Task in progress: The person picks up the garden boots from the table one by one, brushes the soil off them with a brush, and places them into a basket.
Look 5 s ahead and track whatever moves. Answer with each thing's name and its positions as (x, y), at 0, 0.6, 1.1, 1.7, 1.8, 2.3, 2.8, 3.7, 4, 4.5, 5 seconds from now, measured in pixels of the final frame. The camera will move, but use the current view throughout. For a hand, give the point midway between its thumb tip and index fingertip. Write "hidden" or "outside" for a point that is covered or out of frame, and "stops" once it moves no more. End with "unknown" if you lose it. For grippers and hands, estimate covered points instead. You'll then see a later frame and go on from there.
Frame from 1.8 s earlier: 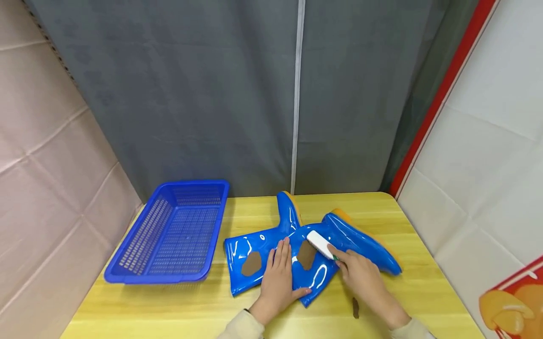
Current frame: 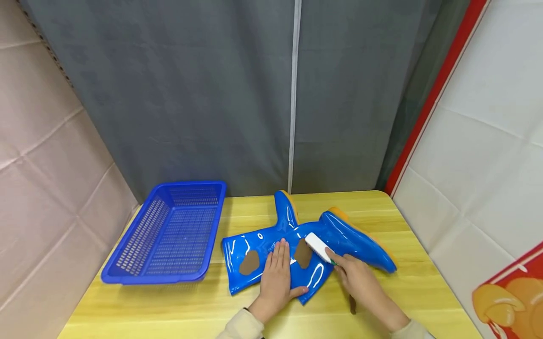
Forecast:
white scrub brush with green handle: (322, 250) (329, 270) (322, 251) (324, 256) (325, 258) (327, 261) (329, 270) (321, 258) (327, 272) (326, 244) (317, 253)
right hand: (332, 262) (337, 282) (331, 262) (333, 267) (334, 269) (336, 273) (338, 281) (330, 268) (336, 282) (335, 255) (325, 262)

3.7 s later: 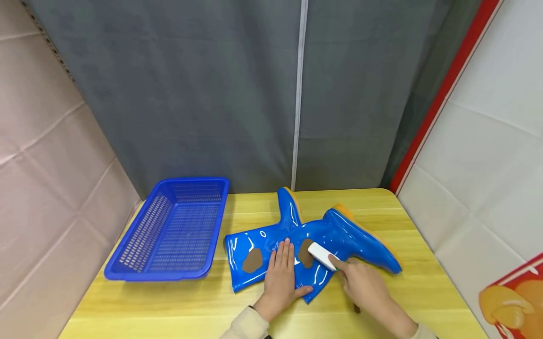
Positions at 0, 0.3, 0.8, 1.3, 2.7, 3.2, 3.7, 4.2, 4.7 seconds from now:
white scrub brush with green handle: (325, 257) (331, 271) (331, 243) (321, 252) (324, 263) (327, 280) (318, 257) (319, 270) (325, 275)
right hand: (334, 267) (340, 281) (340, 254) (329, 261) (331, 274) (337, 291) (326, 266) (327, 280) (334, 285)

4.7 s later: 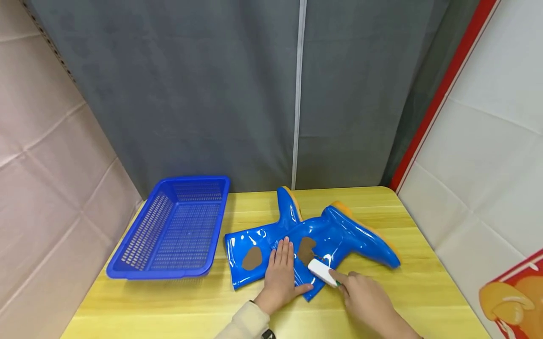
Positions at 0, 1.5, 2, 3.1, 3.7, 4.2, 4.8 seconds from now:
white scrub brush with green handle: (325, 273) (322, 256) (318, 266) (318, 260) (321, 277) (325, 266) (315, 267)
right hand: (334, 283) (331, 267) (325, 275) (325, 269) (330, 287) (334, 276) (321, 276)

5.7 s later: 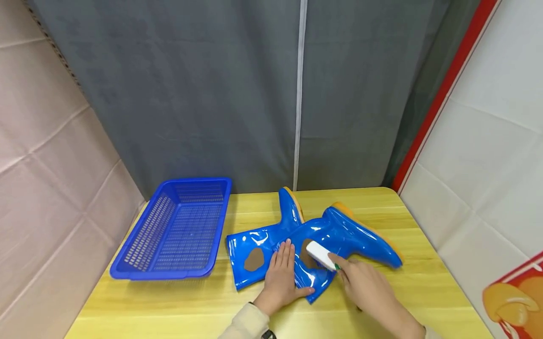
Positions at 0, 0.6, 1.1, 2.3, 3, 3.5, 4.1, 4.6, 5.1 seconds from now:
white scrub brush with green handle: (323, 256) (319, 273) (323, 282) (322, 278) (320, 260) (319, 275) (326, 274) (315, 259) (320, 275)
right hand: (334, 269) (326, 280) (333, 290) (332, 287) (329, 269) (326, 281) (334, 282) (321, 266) (327, 282)

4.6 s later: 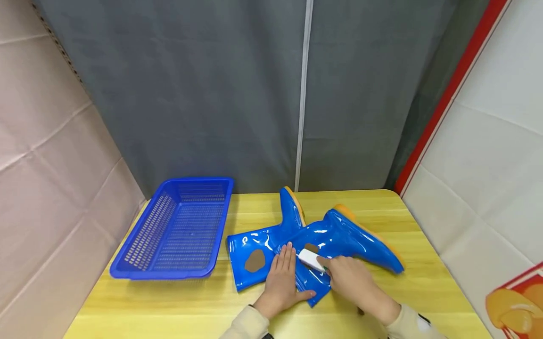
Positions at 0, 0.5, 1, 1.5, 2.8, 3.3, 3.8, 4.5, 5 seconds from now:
white scrub brush with green handle: (316, 262) (321, 278) (320, 272) (313, 259) (318, 259) (310, 266) (324, 279) (316, 244) (318, 249)
right hand: (322, 269) (328, 286) (328, 283) (321, 273) (326, 267) (318, 273) (333, 288) (325, 251) (326, 257)

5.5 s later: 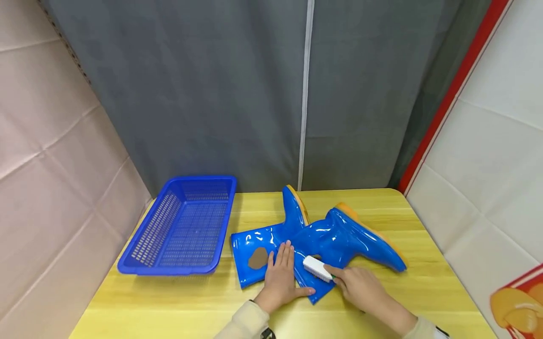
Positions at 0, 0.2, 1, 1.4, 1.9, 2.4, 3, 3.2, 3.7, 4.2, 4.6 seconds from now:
white scrub brush with green handle: (320, 269) (325, 277) (316, 250) (316, 267) (327, 281) (324, 278) (330, 282) (329, 286) (322, 271) (323, 285) (319, 276)
right hand: (329, 276) (336, 284) (324, 257) (325, 273) (336, 290) (334, 290) (339, 294) (339, 297) (330, 283) (333, 296) (327, 285)

